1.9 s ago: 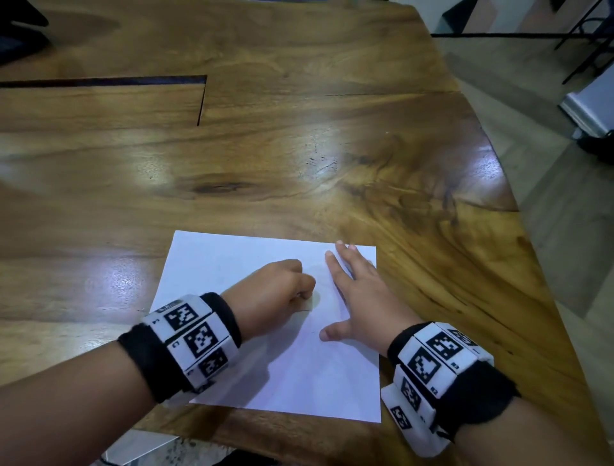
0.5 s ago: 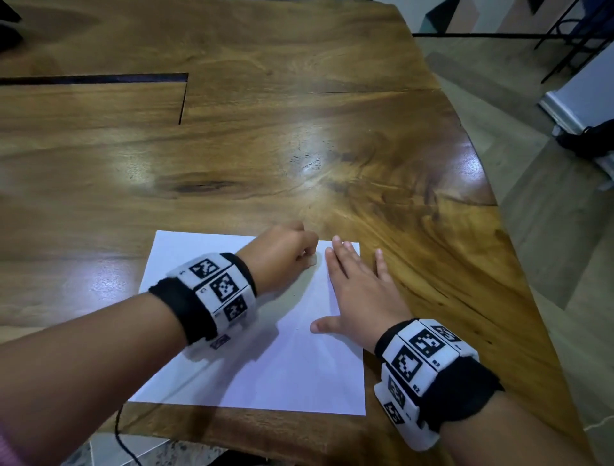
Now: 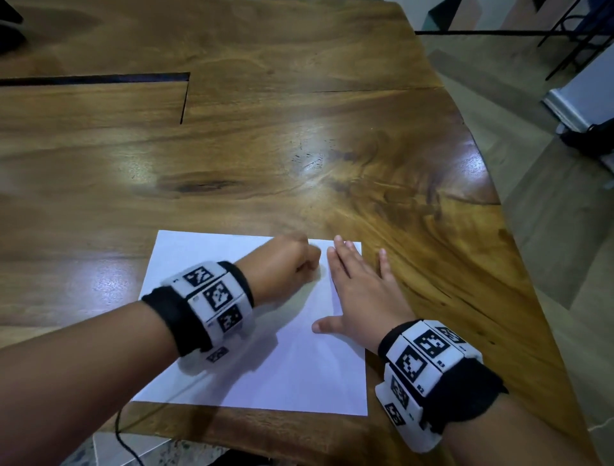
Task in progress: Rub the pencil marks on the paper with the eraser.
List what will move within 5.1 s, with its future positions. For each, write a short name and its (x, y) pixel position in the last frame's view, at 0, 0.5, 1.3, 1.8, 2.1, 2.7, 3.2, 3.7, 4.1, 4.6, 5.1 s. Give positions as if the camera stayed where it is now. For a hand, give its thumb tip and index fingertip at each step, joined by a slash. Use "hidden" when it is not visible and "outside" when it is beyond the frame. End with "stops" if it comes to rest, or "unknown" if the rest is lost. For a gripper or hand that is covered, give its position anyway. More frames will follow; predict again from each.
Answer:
small white eraser: (315, 274) (316, 298) (295, 253) (308, 261) (306, 316) (311, 317) (328, 257) (335, 272) (334, 272) (322, 295) (325, 253)
left hand: (315, 269)/(309, 271) (314, 292)/(305, 299) (300, 254)/(295, 250) (310, 257)/(306, 257) (303, 303)/(302, 308) (301, 315)/(302, 322) (333, 253)/(330, 248) (335, 265)/(329, 267) (329, 265)/(327, 269) (320, 288)/(315, 295) (331, 251)/(326, 245)
right hand: (306, 318)/(330, 239) (306, 317)/(330, 238) (312, 316)/(330, 238) (312, 319)/(329, 239) (313, 318)/(330, 238) (328, 318)/(345, 239) (323, 320)/(343, 241) (324, 323)/(344, 240) (323, 321)/(344, 240) stops

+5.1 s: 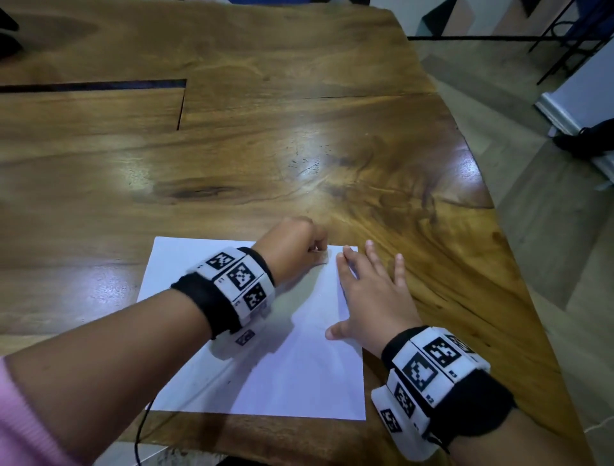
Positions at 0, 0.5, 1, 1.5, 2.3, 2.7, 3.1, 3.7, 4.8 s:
small white eraser: (321, 258) (321, 277) (312, 342) (325, 309) (324, 301) (322, 303) (320, 327) (308, 307) (275, 356)
left hand: (327, 256)/(323, 250) (320, 275)/(316, 277) (306, 338)/(302, 344) (324, 305)/(317, 311) (323, 294)/(317, 299) (320, 300)/(315, 306) (317, 322)/(314, 326) (305, 308)/(301, 311) (268, 360)/(268, 366)
right hand: (318, 323)/(339, 243) (318, 324)/(339, 244) (323, 341)/(338, 253) (320, 357)/(345, 257) (322, 361)/(345, 259) stops

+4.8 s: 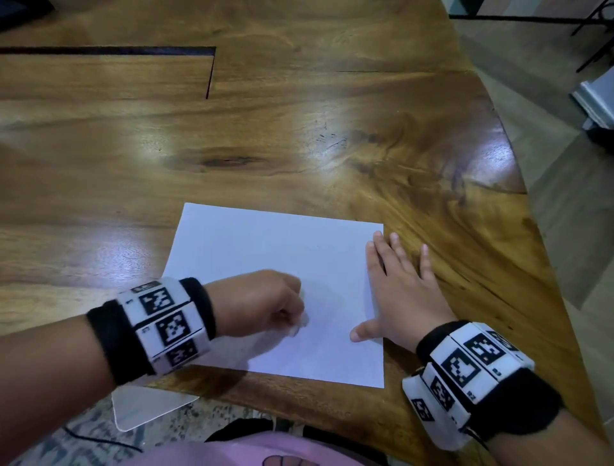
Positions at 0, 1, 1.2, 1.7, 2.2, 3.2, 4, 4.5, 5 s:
small white eraser: (298, 322) (335, 291) (340, 289) (349, 294) (354, 299) (347, 336) (354, 321) (343, 321) (339, 302)
left hand: (292, 325)/(292, 330) (337, 288)/(344, 288) (342, 286)/(349, 282) (351, 292)/(351, 292) (348, 295)/(345, 300) (339, 335)/(332, 339) (344, 315)/(339, 321) (334, 319)/(328, 326) (337, 303)/(331, 306)
right hand: (343, 332)/(371, 237) (349, 347)/(372, 239) (349, 351)/(372, 239) (350, 351)/(371, 240) (351, 350)/(372, 239) (357, 353)/(376, 244) stops

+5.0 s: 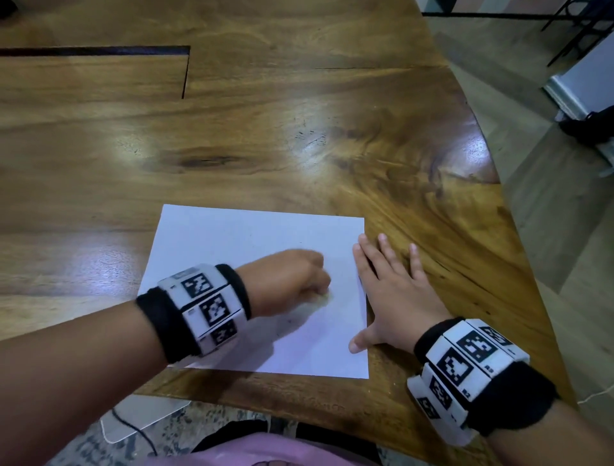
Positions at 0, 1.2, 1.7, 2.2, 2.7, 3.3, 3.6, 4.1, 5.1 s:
white sheet of paper: (255, 286) (255, 286) (255, 286) (255, 286) (254, 278) (242, 302) stops
small white eraser: (322, 297) (291, 333) (288, 346) (285, 299) (276, 265) (304, 262) (331, 264) (330, 259) (334, 259)
left hand: (321, 298)/(315, 301) (285, 330)/(286, 337) (288, 344)/(280, 348) (289, 296)/(301, 276) (271, 255)/(283, 256) (314, 258)/(311, 254) (335, 264)/(335, 261) (331, 260)/(331, 257) (338, 257)/(334, 254)
right hand: (342, 346)/(357, 239) (342, 348)/(356, 240) (343, 348)/(356, 241) (340, 355)/(358, 257) (329, 367)/(344, 259) (315, 307)/(353, 238) (312, 309)/(355, 239) (314, 315)/(354, 238) (314, 316)/(351, 236)

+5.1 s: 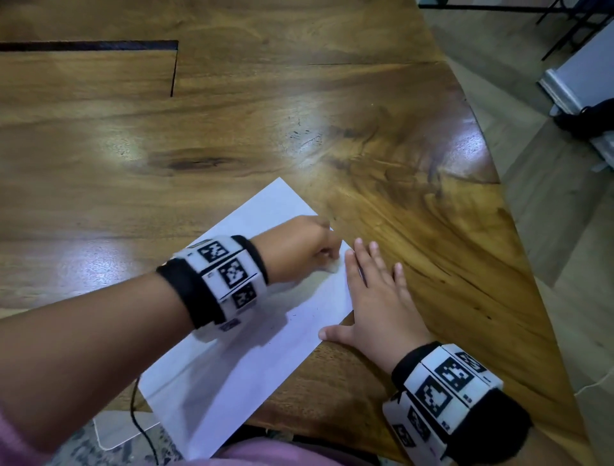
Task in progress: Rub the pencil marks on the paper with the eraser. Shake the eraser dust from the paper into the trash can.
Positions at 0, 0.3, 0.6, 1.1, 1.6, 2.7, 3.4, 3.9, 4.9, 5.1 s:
white sheet of paper: (238, 309) (238, 309) (238, 309) (238, 309) (238, 309) (255, 281) (238, 309) (77, 439) outside outside
small white eraser: (332, 265) (305, 327) (325, 278) (298, 270) (274, 269) (257, 157) (257, 157) (257, 157) hidden hidden
left hand: (336, 263)/(332, 259) (300, 320)/(299, 327) (322, 278)/(321, 281) (297, 267)/(295, 270) (279, 265)/(275, 263) (172, 231)/(181, 207) (93, 395)/(115, 406) outside outside outside
right hand: (312, 325)/(349, 241) (313, 327)/(350, 241) (312, 324)/(350, 242) (311, 325)/(350, 241) (314, 322)/(342, 246) (357, 280)/(360, 264) (356, 289)/(364, 293) (179, 368)/(143, 333) (128, 415)/(115, 413) (152, 400)/(140, 400)

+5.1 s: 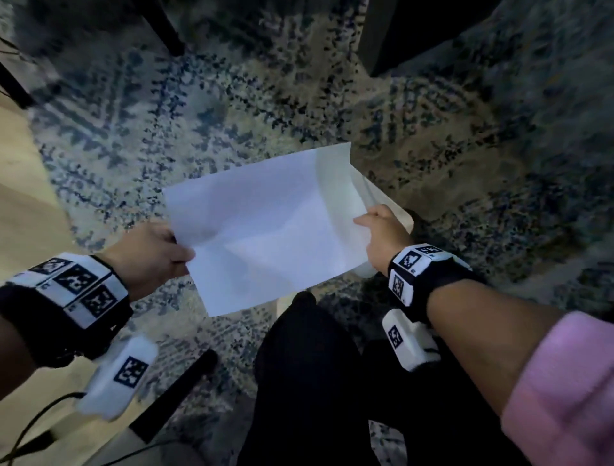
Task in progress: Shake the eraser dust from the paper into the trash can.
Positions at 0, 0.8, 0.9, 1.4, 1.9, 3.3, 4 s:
white sheet of paper: (273, 231) (303, 232) (306, 231) (299, 235) (298, 233) (277, 225) (277, 234)
left hand: (196, 252)/(213, 242) (260, 255)/(275, 237) (261, 254)/(278, 236) (264, 255)/(283, 238) (259, 255)/(280, 240) (226, 249)/(244, 230) (225, 261)/(248, 246)
right hand: (372, 240)/(357, 221) (315, 225)/(313, 199) (294, 248)/(286, 224) (308, 244)/(312, 223) (313, 224)/(321, 205) (341, 232)/(350, 213) (293, 225)/(293, 191)

